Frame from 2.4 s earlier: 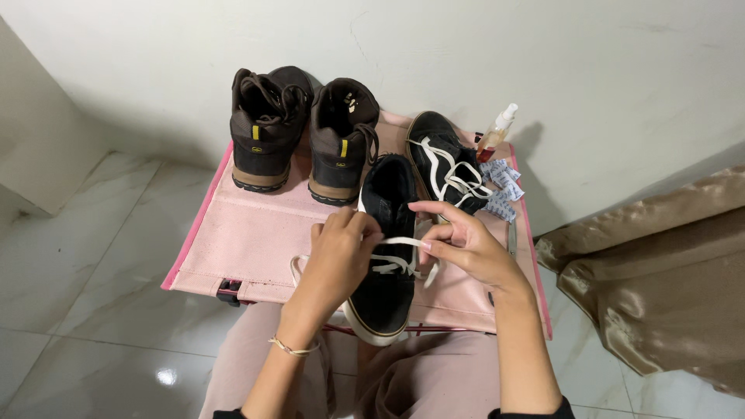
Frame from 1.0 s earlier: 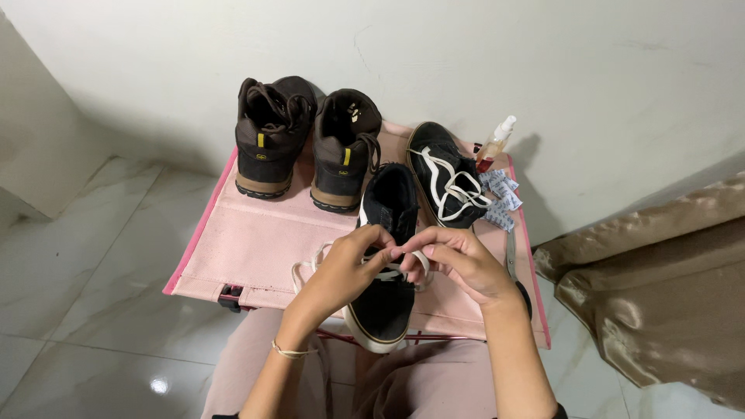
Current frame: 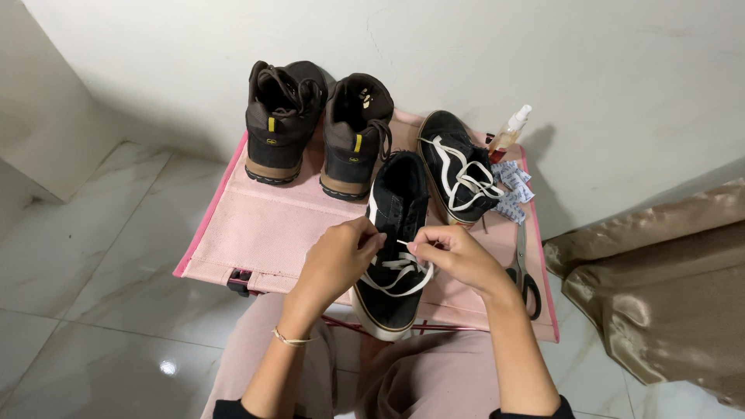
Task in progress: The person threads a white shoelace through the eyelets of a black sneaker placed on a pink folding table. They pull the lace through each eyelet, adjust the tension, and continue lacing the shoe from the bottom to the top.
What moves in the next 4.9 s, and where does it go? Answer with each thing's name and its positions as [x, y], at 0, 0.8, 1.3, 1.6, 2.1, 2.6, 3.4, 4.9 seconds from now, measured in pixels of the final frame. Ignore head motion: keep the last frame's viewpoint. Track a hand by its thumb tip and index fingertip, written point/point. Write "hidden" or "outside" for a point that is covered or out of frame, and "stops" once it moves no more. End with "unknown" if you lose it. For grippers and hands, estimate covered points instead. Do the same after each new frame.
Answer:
black sneaker with white stripe: [392, 244] [393, 245] [392, 245] [393, 243] [394, 230] [363, 202] [359, 220] [345, 217]
white shoelace: [399, 267] [390, 271] [390, 267] [392, 265] [394, 271] [368, 244] [378, 252] [374, 250]
left hand: [379, 240]/[377, 242] [372, 240]/[372, 239] [330, 221]/[329, 226] [349, 243]/[349, 246] [343, 228]/[346, 232] [329, 240]/[329, 240] [360, 268]/[359, 266] [358, 249]/[358, 253]
right hand: [411, 250]/[415, 263] [401, 244]/[396, 252] [416, 235]/[433, 225] [397, 228]/[431, 216] [405, 236]/[418, 215] [379, 208]/[397, 197] [368, 226]/[381, 191] [376, 244]/[364, 240]

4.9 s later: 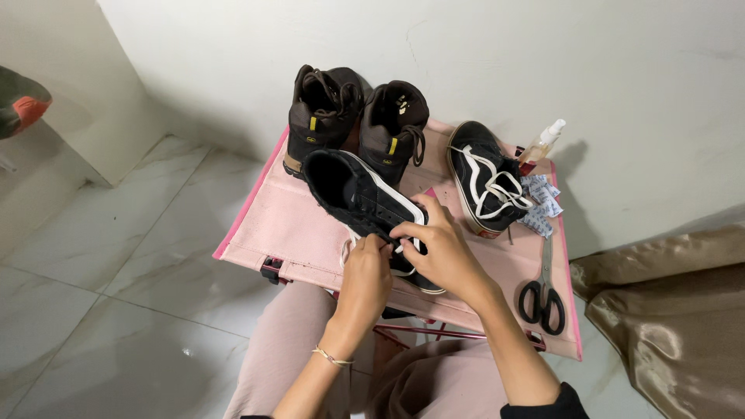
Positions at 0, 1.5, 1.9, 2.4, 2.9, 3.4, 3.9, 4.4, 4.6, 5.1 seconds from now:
white shoelace: [400, 249] [403, 254] [402, 253] [400, 245] [403, 239] [407, 241] [405, 242] [413, 234] [413, 235] [404, 245]
left hand: [385, 248]/[385, 251] [389, 239]/[382, 252] [391, 231]/[379, 253] stops
right hand: [404, 242]/[392, 238] [406, 245]/[401, 243] [404, 244]/[399, 241] [402, 226]/[401, 227] [419, 203]/[411, 208] [416, 222]/[413, 212] [413, 239]/[409, 230] [453, 204]/[456, 204] [443, 218]/[436, 197] [401, 242]/[408, 236]

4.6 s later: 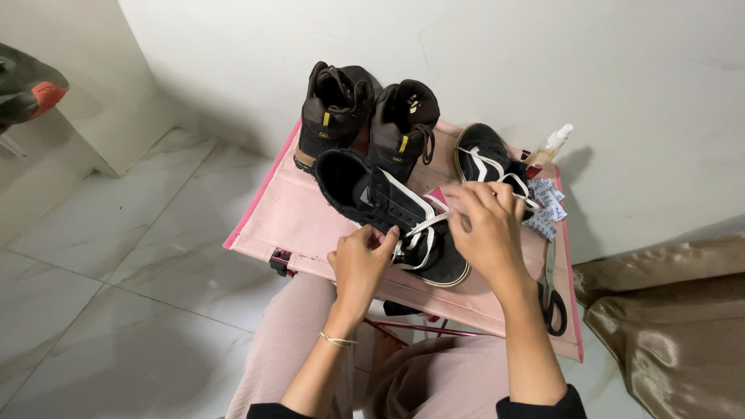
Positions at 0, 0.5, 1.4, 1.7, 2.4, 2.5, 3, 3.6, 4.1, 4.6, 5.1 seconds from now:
left hand: [398, 232]/[387, 253] [396, 229]/[382, 249] [397, 226]/[357, 228] [400, 222]/[353, 220] [400, 220]/[361, 223] [400, 222]/[361, 227] [382, 221]/[358, 226] stops
right hand: [453, 216]/[448, 195] [411, 238]/[419, 233] [425, 216]/[435, 219] [414, 237]/[421, 228] [431, 211]/[435, 207] [419, 229]/[422, 211] [434, 211]/[437, 211] [416, 243]/[407, 223] [416, 236]/[426, 230] [416, 235]/[424, 226] [421, 224]/[430, 224]

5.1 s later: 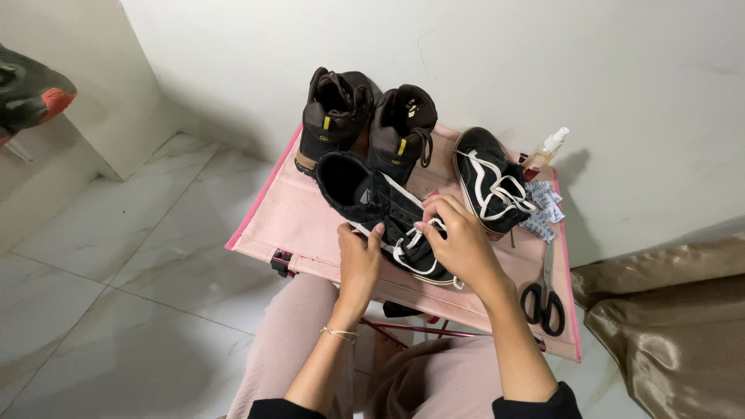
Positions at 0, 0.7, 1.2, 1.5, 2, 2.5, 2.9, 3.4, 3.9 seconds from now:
left hand: [379, 223]/[355, 225] [379, 222]/[352, 224] [378, 221]/[353, 224] [378, 221]/[355, 224] [395, 233]/[381, 250] [401, 250]/[403, 252] [402, 243]/[404, 252] [409, 244]/[415, 258] [414, 247]/[416, 254]
right hand: [418, 223]/[427, 224] [416, 228]/[421, 224] [417, 223]/[414, 204] [419, 216]/[420, 216] [425, 216]/[423, 200] [416, 224]/[415, 220] [416, 221]/[416, 218] stops

